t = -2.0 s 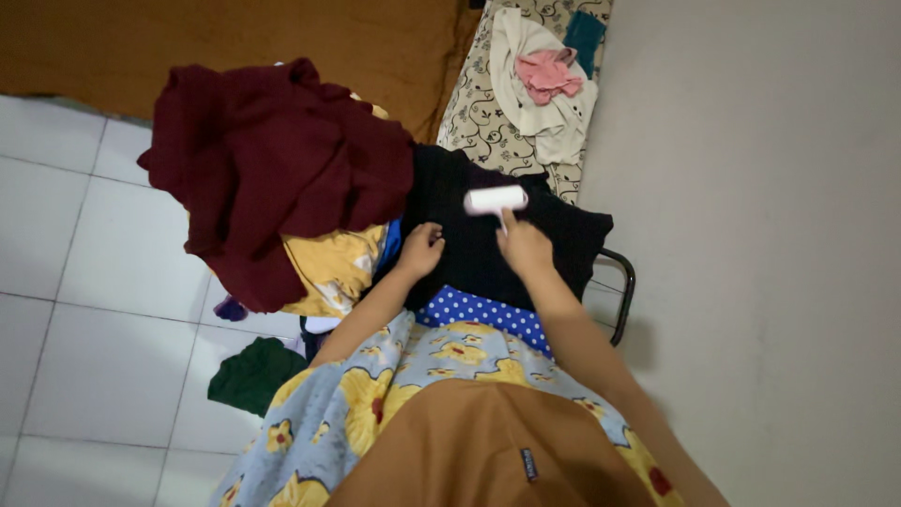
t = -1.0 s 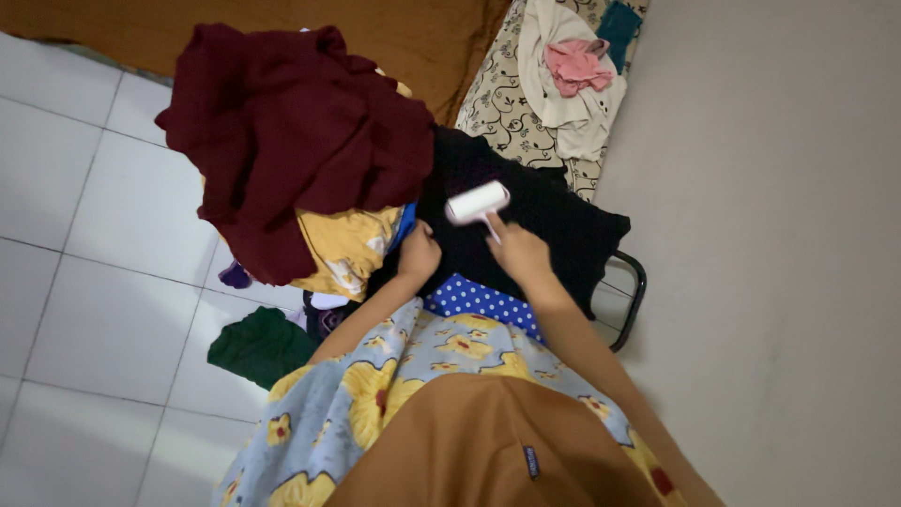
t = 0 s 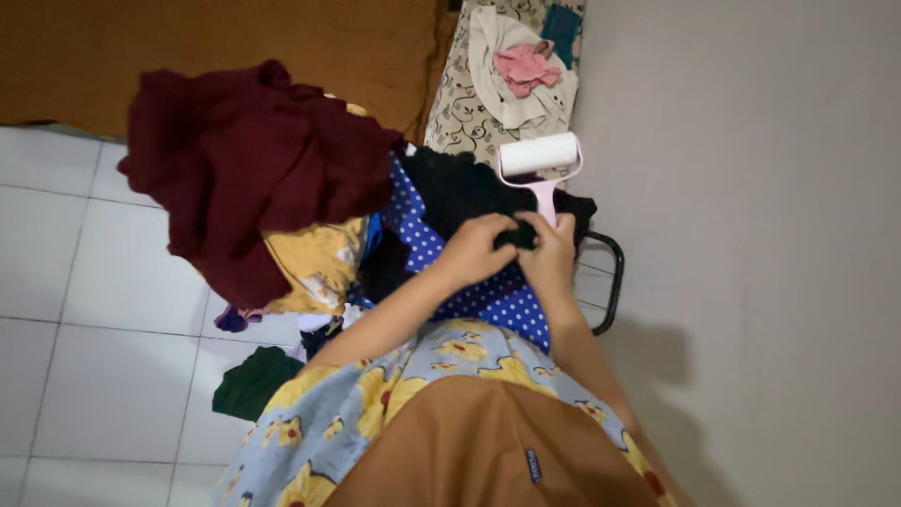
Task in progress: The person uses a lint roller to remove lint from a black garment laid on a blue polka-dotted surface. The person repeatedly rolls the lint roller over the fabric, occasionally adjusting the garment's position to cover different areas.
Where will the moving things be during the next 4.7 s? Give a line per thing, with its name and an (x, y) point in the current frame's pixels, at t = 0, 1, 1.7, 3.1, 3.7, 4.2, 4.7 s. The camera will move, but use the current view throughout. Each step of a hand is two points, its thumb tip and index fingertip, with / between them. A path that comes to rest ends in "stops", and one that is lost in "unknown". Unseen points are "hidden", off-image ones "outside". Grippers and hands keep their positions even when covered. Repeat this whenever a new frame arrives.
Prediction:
pink lint roller: (541, 166) (619, 149) (633, 182) (549, 225) (545, 266) (485, 168) (502, 264)
black garment: (479, 197) (504, 207) (514, 227) (493, 243) (488, 236) (482, 240) (487, 221)
left hand: (511, 249)/(516, 229) (447, 206)/(453, 207) (500, 247)/(497, 237) (483, 298)/(484, 298) (467, 292)/(478, 247) (464, 295)/(479, 259) (482, 223)/(489, 198)
right hand: (523, 244)/(525, 212) (586, 196)/(594, 192) (592, 238)/(598, 232) (525, 268)/(539, 259) (549, 304)/(557, 296) (493, 188)/(500, 168) (514, 282)/(517, 261)

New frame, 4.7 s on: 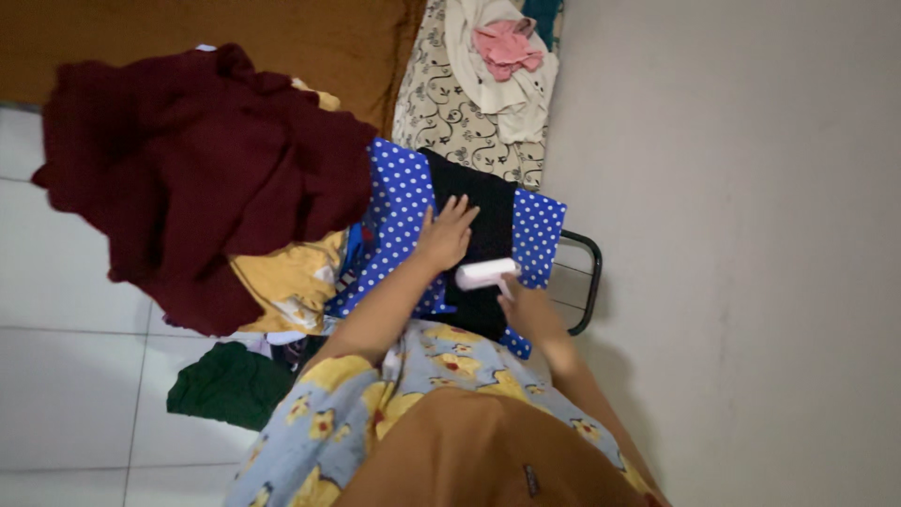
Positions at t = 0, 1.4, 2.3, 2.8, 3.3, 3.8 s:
pink lint roller: (490, 276) (497, 241) (491, 273) (494, 213) (492, 226) (501, 234)
black garment: (479, 237) (472, 254) (473, 271) (463, 277) (473, 275) (473, 275)
left hand: (470, 232)/(477, 206) (470, 291)/(450, 218) (465, 301)/(434, 235) (464, 299)/(436, 234) (451, 306)/(446, 279) (399, 350)/(393, 346)
right hand: (502, 295)/(505, 274) (490, 279)/(501, 256) (486, 310)/(497, 286) (483, 249)/(497, 226) (479, 263)/(493, 244) (479, 275)/(495, 262)

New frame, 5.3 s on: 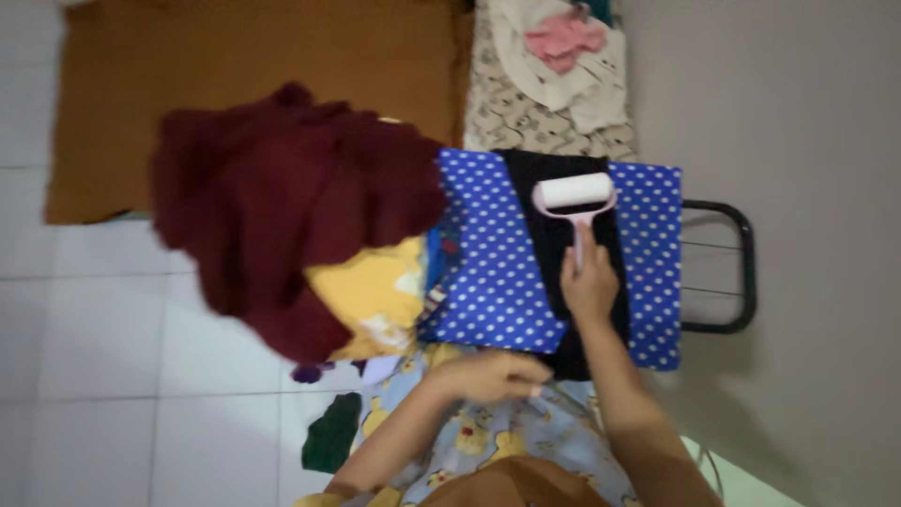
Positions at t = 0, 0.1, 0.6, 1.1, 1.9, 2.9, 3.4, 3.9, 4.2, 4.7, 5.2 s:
pink lint roller: (576, 201) (597, 204) (546, 262) (560, 301) (520, 257) (510, 237) (510, 242) (502, 208) (530, 303) (494, 189) (523, 287)
black garment: (566, 246) (566, 246) (532, 278) (516, 274) (512, 274) (507, 263) (505, 270) (501, 269) (514, 270) (498, 274) (510, 260)
left hand: (533, 389)/(543, 380) (543, 339)/(550, 334) (529, 311)/(508, 269) (515, 332)/(494, 283) (518, 340)/(482, 271) (517, 339)/(480, 270) (517, 340)/(479, 273) (513, 338)/(476, 271) (514, 344)/(475, 276) (512, 335)/(474, 268) (512, 337)/(472, 271)
right hand: (569, 250)/(582, 221) (589, 252)/(602, 223) (542, 308)/(555, 277) (575, 346)/(585, 311) (526, 296)/(530, 266) (513, 272)/(519, 243) (511, 280)/(518, 249) (502, 249)/(509, 219) (536, 355)/(542, 319) (493, 227)/(502, 195) (531, 335)/(535, 301)

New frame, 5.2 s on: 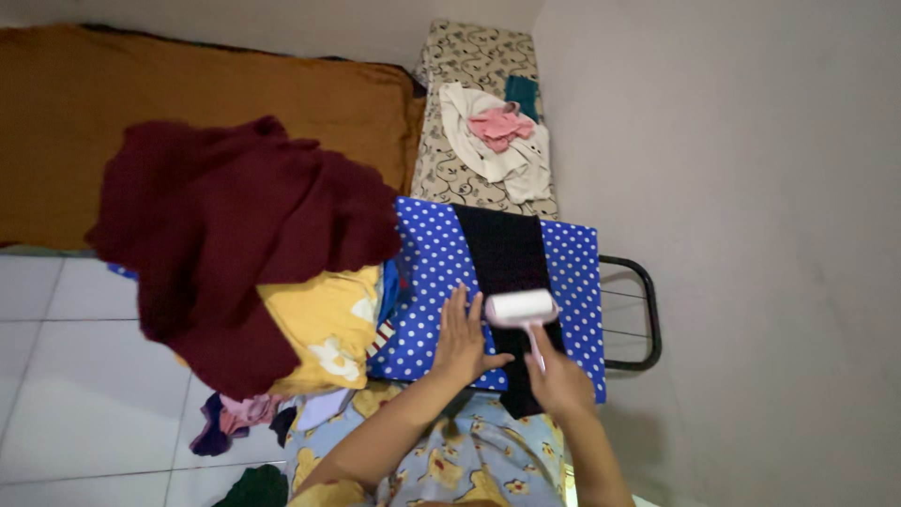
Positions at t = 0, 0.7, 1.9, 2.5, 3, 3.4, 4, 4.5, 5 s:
pink lint roller: (522, 311) (496, 207) (502, 225) (522, 290) (510, 238) (530, 331) (508, 230) (519, 265) (569, 254)
black garment: (512, 284) (499, 290) (504, 303) (510, 308) (507, 304) (517, 296) (505, 275) (509, 292) (509, 292)
left hand: (510, 361)/(473, 293) (509, 350)/(470, 285) (511, 356)/(463, 290) (512, 360)/(467, 294) (514, 355)/(467, 291) (515, 355)/(468, 294) (509, 358)/(521, 322) (524, 358)/(530, 347) (519, 369)/(514, 363)
right hand: (529, 360)/(534, 326) (496, 242)/(504, 213) (503, 260)/(511, 231) (527, 329)/(530, 299) (509, 271)/(516, 241) (535, 374)/(539, 339) (509, 260)/(517, 231) (521, 293)/(529, 265) (577, 299)/(586, 270)

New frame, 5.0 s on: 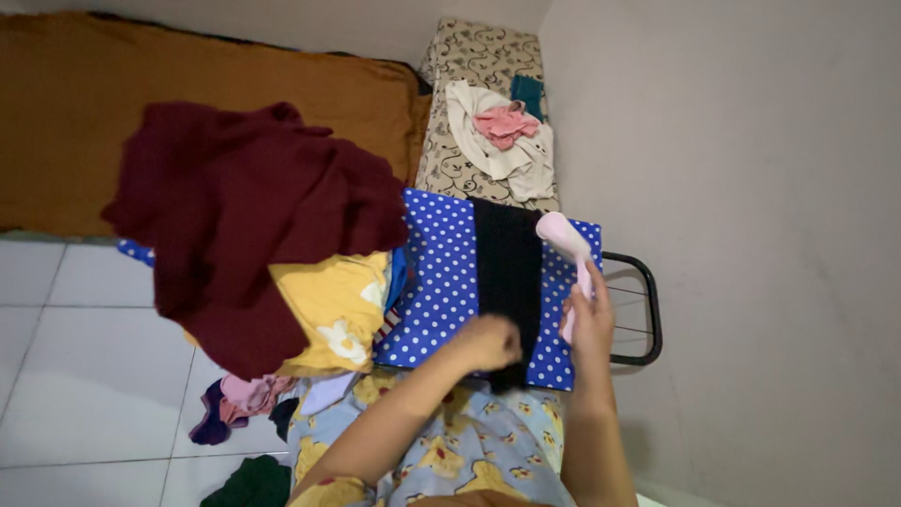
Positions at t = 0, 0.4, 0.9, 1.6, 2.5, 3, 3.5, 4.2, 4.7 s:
pink lint roller: (567, 245) (560, 264) (580, 263) (505, 250) (503, 302) (502, 208) (507, 314) (501, 252) (498, 263)
black garment: (507, 282) (507, 240) (505, 241) (489, 278) (485, 262) (494, 281) (496, 270) (490, 274) (489, 281)
left hand: (514, 357)/(509, 351) (514, 329)/(514, 288) (506, 292)/(512, 269) (499, 366)/(503, 346) (483, 342)/(454, 281) (494, 344)/(464, 286) stops
right hand: (574, 289)/(583, 262) (590, 312)/(579, 327) (602, 317)/(592, 316) (499, 282)/(510, 254) (506, 344)/(511, 310) (494, 238)/(505, 212) (507, 351)/(513, 318) (498, 285)/(506, 257) (497, 295)/(504, 268)

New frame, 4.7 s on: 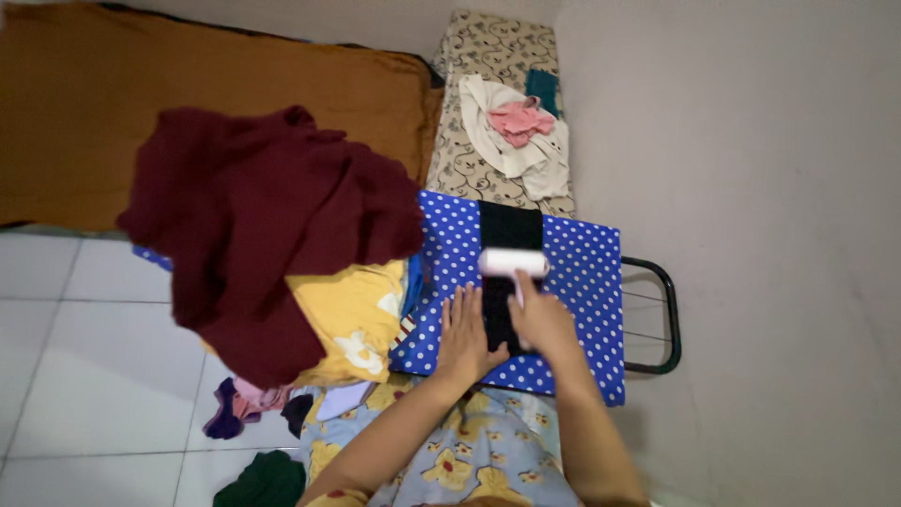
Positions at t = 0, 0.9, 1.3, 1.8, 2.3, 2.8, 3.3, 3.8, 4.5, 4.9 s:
pink lint roller: (514, 266) (522, 314) (515, 210) (522, 324) (512, 214) (516, 318) (511, 218) (514, 298) (509, 210) (513, 310)
right hand: (512, 299)/(520, 271) (522, 358)/(530, 320) (505, 242)/(517, 212) (526, 363)/(530, 327) (504, 237)/(516, 210) (518, 359)/(522, 323) (500, 247)/(513, 217) (513, 344)/(521, 306) (497, 240)/(512, 208) (511, 355)/(520, 316)

